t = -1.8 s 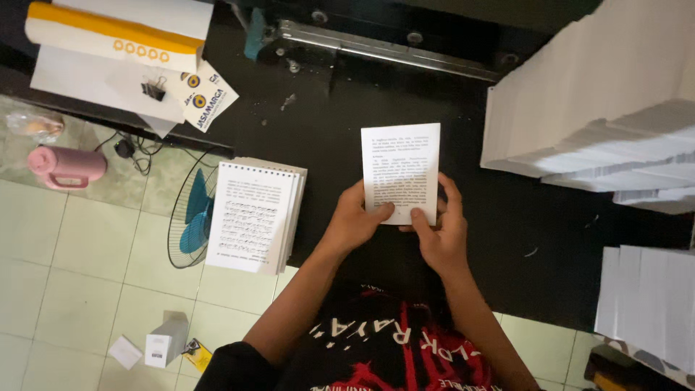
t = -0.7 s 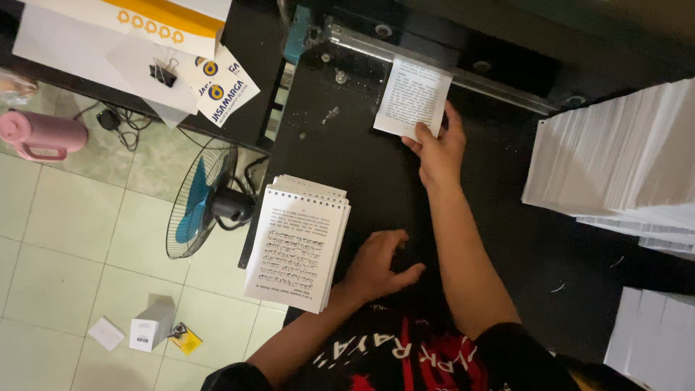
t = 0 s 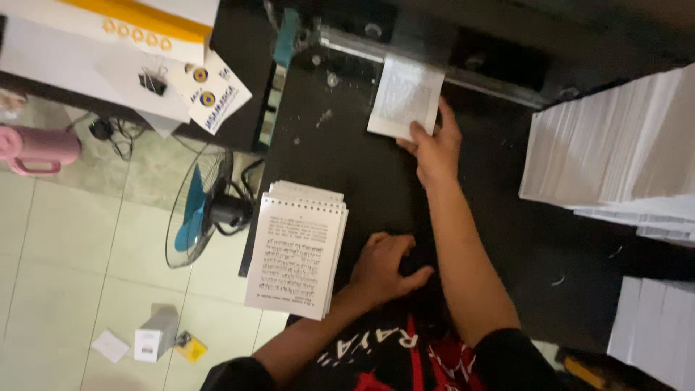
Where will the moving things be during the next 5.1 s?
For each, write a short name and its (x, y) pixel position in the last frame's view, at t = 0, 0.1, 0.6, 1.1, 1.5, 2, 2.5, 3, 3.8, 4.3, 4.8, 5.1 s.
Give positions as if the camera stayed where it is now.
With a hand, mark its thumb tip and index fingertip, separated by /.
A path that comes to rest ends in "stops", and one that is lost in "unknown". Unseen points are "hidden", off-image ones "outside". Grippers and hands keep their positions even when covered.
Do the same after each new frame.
bundle of printed pages: (406, 98) (405, 101) (406, 104) (467, 181) (514, 266) (466, 321) (376, 288) (293, 247) (286, 266) stops
left hand: (431, 276)/(416, 252) (431, 276)/(416, 253) (433, 281)/(417, 259) (424, 273)/(417, 259) (456, 354)/(503, 306) outside/(472, 323) (426, 380)/(374, 342) (348, 290)/(278, 270) (519, 353)/(518, 322) (536, 352)/(533, 322) (523, 345)/(518, 315) (517, 343)/(512, 314)
right hand: (416, 130)/(442, 107) (416, 131)/(442, 107) (418, 132)/(446, 110) (488, 240)/(529, 194) (533, 325)/(593, 270) (496, 363)/(532, 311) (420, 253)/(418, 226) (425, 240)/(418, 225) outside outside outside outside

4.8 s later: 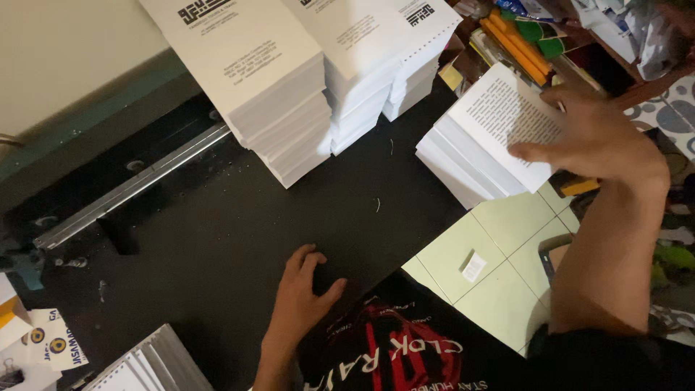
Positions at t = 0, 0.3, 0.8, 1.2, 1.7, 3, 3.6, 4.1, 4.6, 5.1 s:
bundle of printed pages: (510, 125) (517, 115) (289, 246) (211, 272) (220, 272) (129, 222) (123, 223) (122, 224) (142, 242) (194, 298)
left hand: (343, 288)/(327, 270) (334, 293)/(319, 275) (250, 303)/(230, 255) (198, 296)/(197, 288) (215, 293)/(208, 292) (230, 326)/(221, 311) (225, 326)/(223, 308) (223, 327)/(223, 310) (216, 327)/(223, 309) (190, 365)/(199, 307)
right hand: (514, 159)/(544, 102) (536, 129)/(554, 93) (323, 248)/(324, 229) (243, 270)/(238, 259) (245, 270)/(241, 262) (158, 231)/(164, 201) (153, 232)/(155, 200) (153, 233)/(158, 200) (184, 261)/(182, 217) (243, 308)/(229, 255)

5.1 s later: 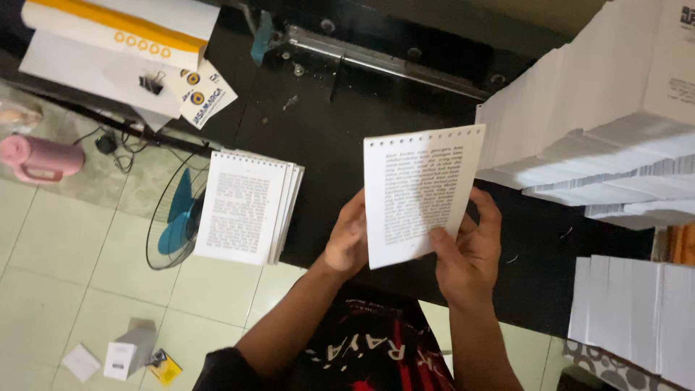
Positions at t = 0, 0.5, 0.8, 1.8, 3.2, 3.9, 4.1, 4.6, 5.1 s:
bundle of printed pages: (419, 195) (325, 262) (245, 203) (243, 214) stops
page bundle titled DO'A RINGKAS: hidden hidden hidden outside (463, 236) (447, 231) (441, 224) (401, 186) (367, 115)
left hand: (364, 231)/(394, 201) (323, 348)/(342, 230) (290, 255)/(231, 226) (581, 360)/(577, 323) (453, 248)/(457, 237) (432, 232)/(427, 222) (422, 227)/(417, 216) (390, 218)/(388, 200) (376, 239)/(359, 216)
right hand: (437, 239)/(473, 197) (388, 268)/(382, 223) (409, 241)/(401, 233) outside (456, 251)/(465, 242) (435, 233)/(442, 229) (431, 232)/(438, 227) (420, 227)/(442, 196) (378, 145)/(400, 125)

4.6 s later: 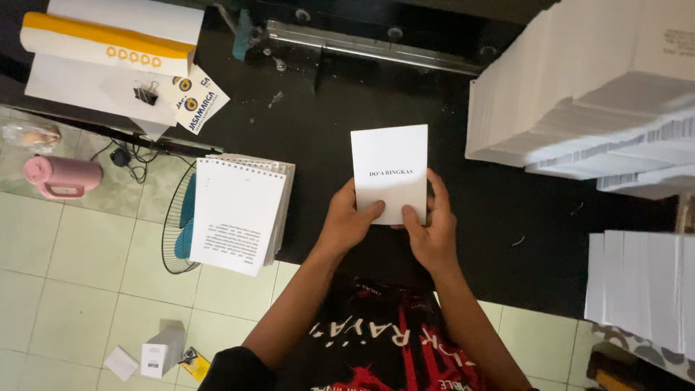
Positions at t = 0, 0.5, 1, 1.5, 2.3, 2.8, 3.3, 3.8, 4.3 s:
page bundle titled DO'A RINGKAS: (390, 175) (353, 106) (345, 77) (344, 75) (343, 76) (351, 89) (387, 174) (359, 238) (232, 215)
left hand: (382, 209)/(379, 190) (369, 231)/(352, 209) (366, 235)/(354, 211) (367, 230)/(356, 211) (370, 232)/(361, 215) (362, 224)/(357, 212) (332, 214)/(361, 204) (352, 317)/(372, 212) (273, 250)/(219, 228)
right hand: (411, 216)/(432, 182) (366, 135)/(387, 112) (356, 103)/(379, 84) (355, 99)/(378, 79) (355, 100)/(377, 80) (363, 125)/(388, 98) (405, 217)/(438, 174) (392, 260)/(406, 212) (430, 231)/(426, 209)

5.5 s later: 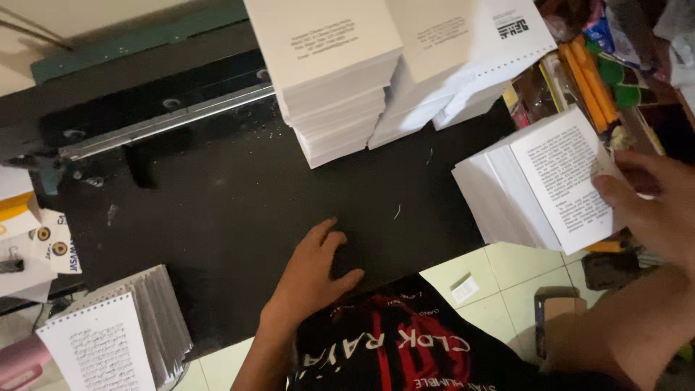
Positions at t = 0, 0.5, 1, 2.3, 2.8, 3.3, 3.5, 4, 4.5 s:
bundle of printed pages: (567, 179) (571, 179) (478, 211) (271, 217) (275, 219) (229, 220) (217, 218) (165, 171) (162, 154)
left hand: (361, 279)/(347, 247) (358, 275)/(345, 245) (361, 271)/(355, 206) (259, 232)/(248, 230) (267, 230)/(254, 233) (251, 248)/(238, 236) (234, 243)/(226, 233) (243, 276)/(223, 267) (239, 280)/(222, 271)
right hand: (603, 185)/(615, 162) (597, 185)/(625, 170) (511, 230)/(540, 222) (282, 225)/(280, 222) (280, 226)/(279, 221) (266, 248)/(270, 204) (250, 248)/(257, 203) (191, 195)/(206, 160) (181, 170)/(196, 139)

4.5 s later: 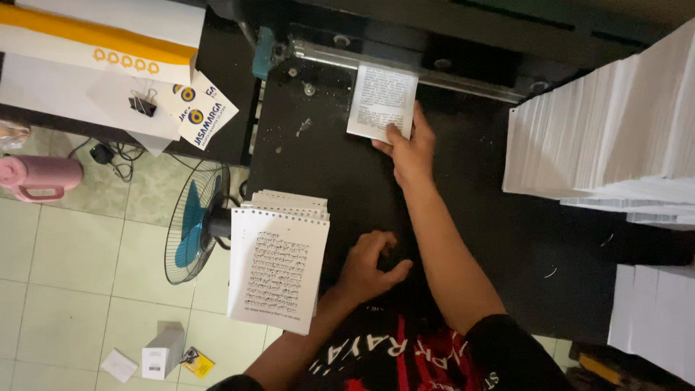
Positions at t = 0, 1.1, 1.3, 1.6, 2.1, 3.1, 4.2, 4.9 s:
bundle of printed pages: (382, 103) (381, 104) (383, 102) (386, 109) (469, 200) (326, 269) (267, 254) (267, 254)
left hand: (410, 266)/(396, 248) (416, 269)/(399, 254) (417, 267)/(401, 254) (417, 267)/(401, 254) (411, 263)/(406, 263) (372, 377)/(312, 348) (443, 346)/(419, 313) outside/(577, 369)
right hand: (393, 129)/(418, 107) (390, 129)/(417, 101) (391, 129)/(419, 101) (399, 143)/(428, 116) (486, 278)/(544, 231) (415, 265)/(400, 242) outside outside

